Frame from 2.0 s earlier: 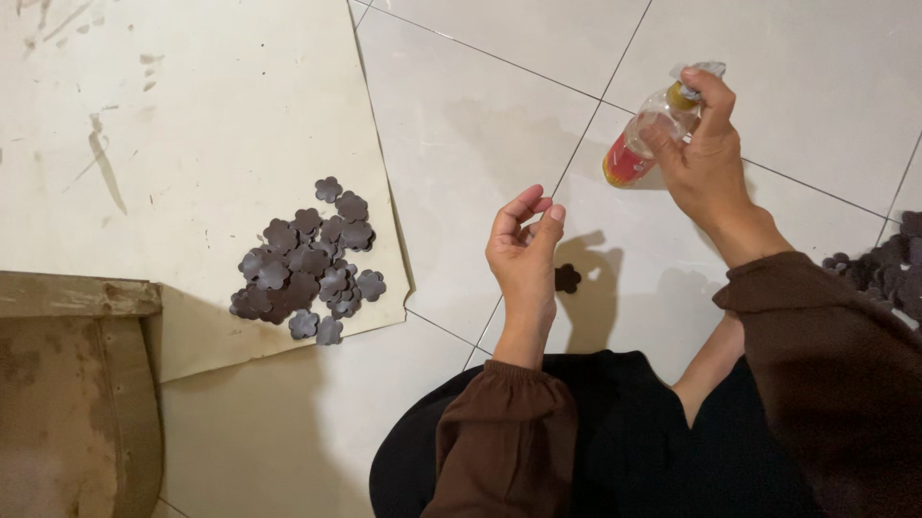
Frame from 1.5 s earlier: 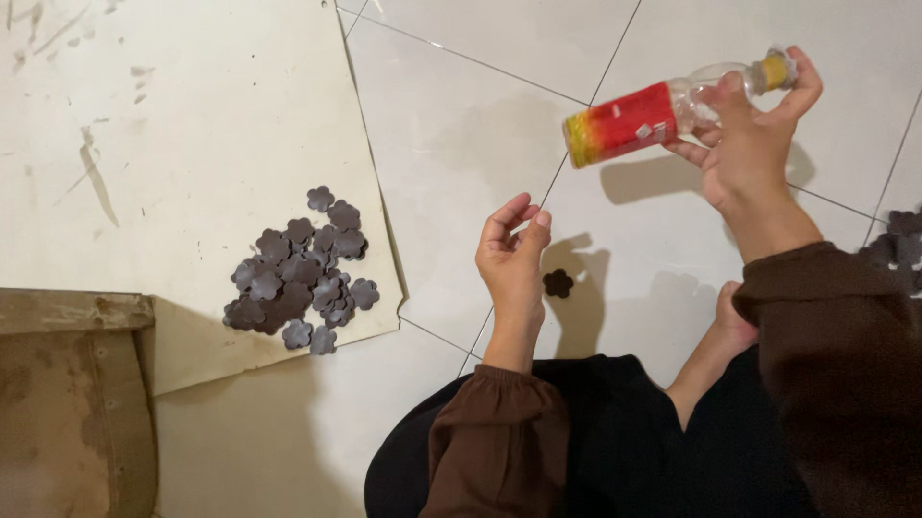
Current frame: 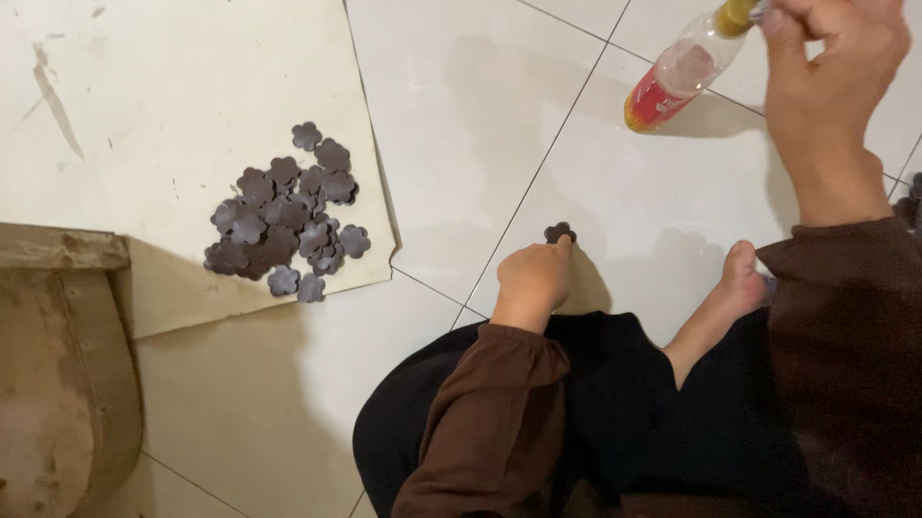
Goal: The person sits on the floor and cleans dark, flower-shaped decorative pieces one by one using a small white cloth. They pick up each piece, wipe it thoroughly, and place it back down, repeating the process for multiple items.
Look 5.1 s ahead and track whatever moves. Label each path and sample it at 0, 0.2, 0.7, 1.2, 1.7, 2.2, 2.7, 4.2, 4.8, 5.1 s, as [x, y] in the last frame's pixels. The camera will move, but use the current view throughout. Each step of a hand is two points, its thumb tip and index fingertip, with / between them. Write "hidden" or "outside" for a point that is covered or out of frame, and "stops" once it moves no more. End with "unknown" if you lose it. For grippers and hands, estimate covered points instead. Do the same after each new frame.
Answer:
small white cloth: [762, 11] [689, 91] [567, 223] [577, 205] [577, 202] [567, 219] [567, 221] [578, 223] [592, 231] [608, 195]
dark flower-shaped piece: [560, 235] [562, 233] [565, 234] [572, 229] [573, 231] [571, 232] [570, 234] [569, 233] [567, 231] [556, 207]
left hand: [547, 273]/[561, 244] [552, 277]/[561, 236] [587, 291]/[569, 234] [583, 291]/[574, 230] [586, 296]/[574, 229] [587, 296]/[575, 231] [590, 298]/[575, 232] [585, 298]/[573, 231] [582, 300]/[568, 229] [618, 289]/[554, 214]
right hand: [785, 35]/[779, 36] [775, 44]/[769, 53] [570, 222]/[568, 221] [580, 205]/[582, 202] [576, 202]/[575, 199] [571, 218]/[570, 213] [571, 218]/[570, 213] [582, 217]/[584, 217] [595, 220]/[598, 220] [608, 189]/[612, 186]

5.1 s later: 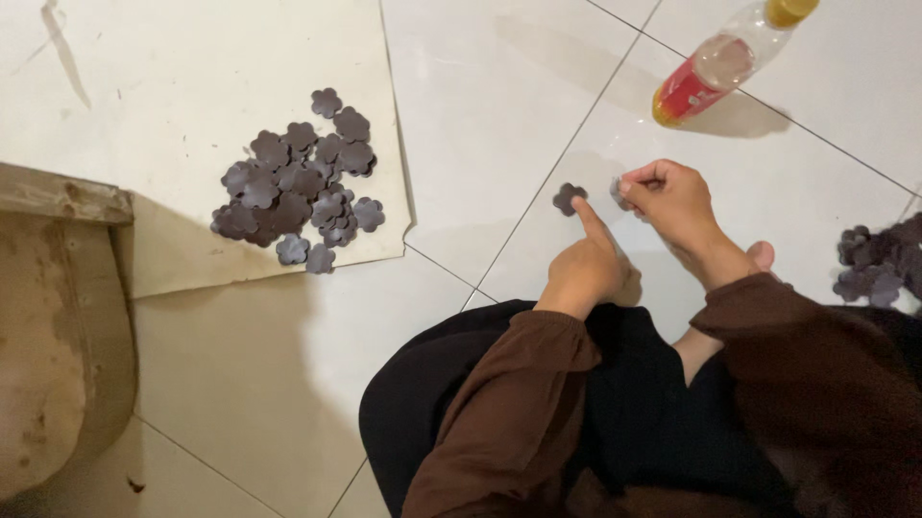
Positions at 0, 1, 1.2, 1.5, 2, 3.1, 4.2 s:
small white cloth: [621, 191] [579, 203] [579, 210] [580, 209] hidden [598, 206] [579, 210]
left hand: [624, 286]/[565, 207] [585, 271]/[557, 213] [586, 282]/[556, 214] [584, 281]/[559, 214] [564, 234]/[563, 207] [556, 230]/[566, 191] [559, 238]/[563, 197]
right hand: [622, 185]/[626, 183] [584, 202]/[585, 198] [582, 207]/[584, 205] [583, 206]/[586, 204] [580, 217]/[586, 214] [596, 204]/[597, 196] [584, 221]/[589, 221]

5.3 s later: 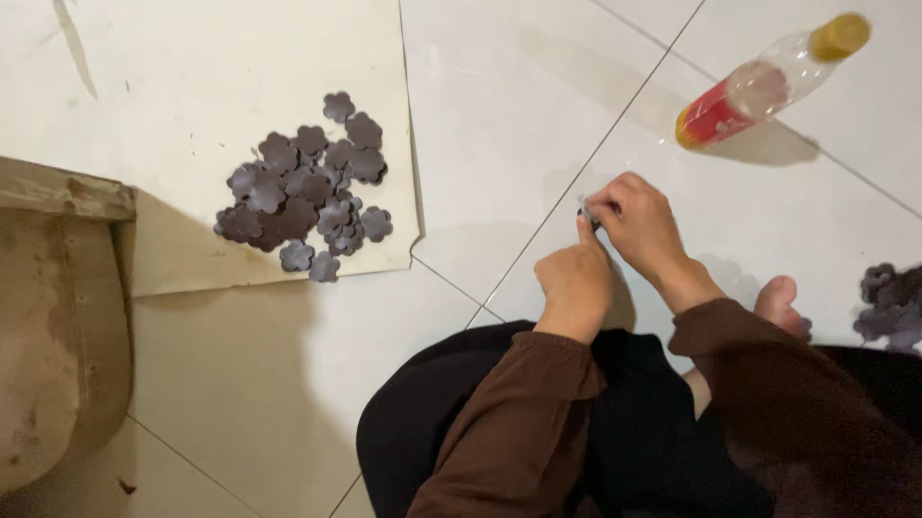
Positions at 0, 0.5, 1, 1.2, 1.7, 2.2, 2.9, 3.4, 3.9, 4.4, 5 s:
small white cloth: [588, 207] [584, 209] [588, 208] [593, 198] [620, 213] [596, 219] [683, 183] [669, 179] [658, 182] [661, 183] [604, 222]
dark flower-shaped piece: [591, 217] [591, 219] [592, 220] [594, 218] [599, 211] [594, 211] [585, 211] [584, 202] [582, 207] [613, 209] [603, 234]
left hand: [588, 272]/[574, 214] [592, 272]/[578, 215] [596, 283]/[580, 218] [593, 275]/[578, 213] [589, 266]/[578, 210] [587, 264]/[575, 210] [576, 232]/[572, 210] [593, 216]/[585, 219] [575, 227]/[570, 217] [594, 212]/[590, 221] [598, 282]/[603, 240]
right hand: [602, 199]/[600, 196] [590, 204]/[590, 202] [595, 206]/[598, 205] [598, 198]/[603, 197] [631, 205]/[631, 204] [603, 226]/[605, 226] [689, 183]/[687, 175] [675, 178]/[673, 171] [664, 183]/[663, 177] [669, 182]/[666, 177] [612, 223]/[613, 218]

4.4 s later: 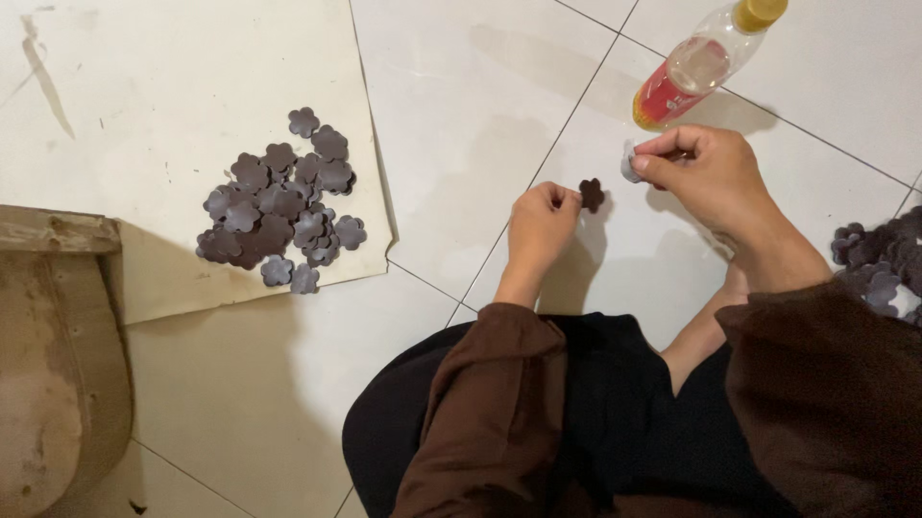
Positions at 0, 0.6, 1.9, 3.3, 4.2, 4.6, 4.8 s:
small white cloth: [631, 164] [583, 208] [577, 213] [572, 225] [571, 205] [588, 191] [576, 219]
dark flower-shaped piece: [591, 194] [586, 220] [586, 224] hidden [586, 225] [592, 220] [589, 229]
left hand: [572, 199]/[569, 209] [585, 267]/[586, 226] [595, 297]/[585, 225] [608, 299]/[600, 284] [611, 296]/[590, 237] stops
right hand: [637, 163]/[636, 157] [591, 209]/[591, 203] [587, 213]/[585, 210] [583, 219]/[577, 220] [581, 204]/[576, 201] [594, 187]/[587, 183] [586, 216]/[583, 212]

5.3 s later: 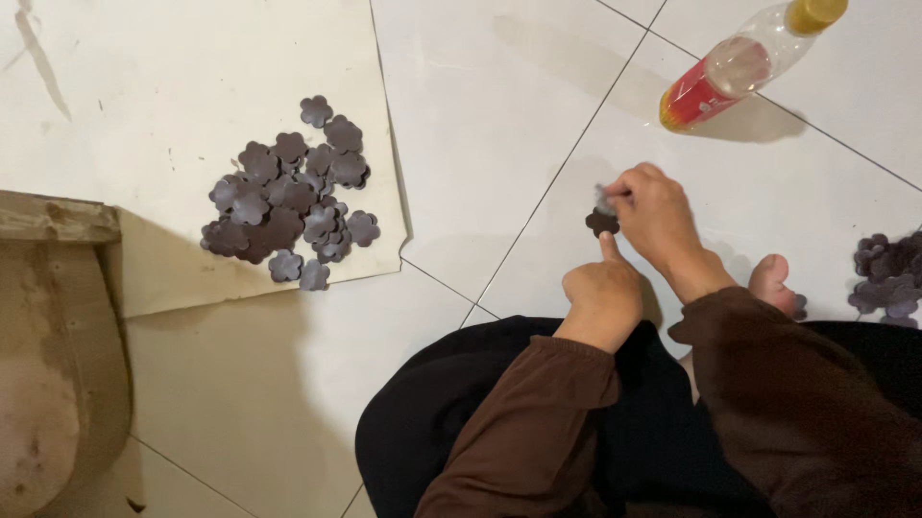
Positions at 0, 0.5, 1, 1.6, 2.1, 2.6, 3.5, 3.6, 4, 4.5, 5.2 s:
small white cloth: [604, 200] [618, 194] [607, 214] [608, 214] [636, 201] [691, 153] [696, 139] [693, 143] [649, 175] [598, 208] [600, 212]
dark flower-shaped piece: [602, 222] [601, 217] [598, 217] [595, 213] [588, 196] [578, 188] [579, 188] [580, 189] [581, 198] [590, 208] [595, 210]
left hand: [614, 293]/[597, 232] [612, 286]/[593, 231] [615, 283]/[598, 223] [607, 275]/[593, 222] [583, 255]/[584, 203] [570, 244]/[576, 192] [573, 248]/[575, 195] [573, 246]/[577, 195] [570, 243]/[580, 205] [587, 265]/[591, 212] [591, 257]/[587, 220]
right hand: [612, 201]/[612, 195] [628, 195]/[626, 190] [616, 215]/[620, 211] [617, 212]/[618, 211] [640, 206]/[642, 201] [707, 159]/[696, 152] [712, 141]/[694, 125] [703, 147]/[689, 134] [651, 174]/[641, 162] [601, 206]/[597, 194] [604, 213]/[600, 203]

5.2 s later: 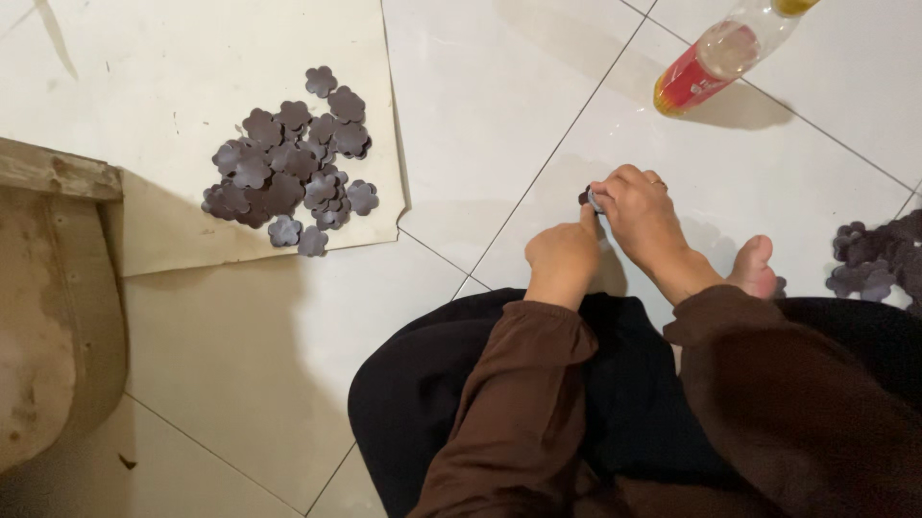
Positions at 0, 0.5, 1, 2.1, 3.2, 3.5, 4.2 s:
left hand: [583, 244]/[581, 208] [573, 187]/[556, 148] [588, 199]/[549, 134] [586, 194]/[547, 128] [595, 218]/[547, 140] [595, 218]/[545, 140] [596, 214]/[544, 133]
right hand: [598, 200]/[595, 191] [600, 208]/[605, 192] [603, 212]/[606, 199] [612, 205]/[618, 202] [599, 190]/[605, 187] [608, 196]/[616, 195] [603, 216]/[612, 219]

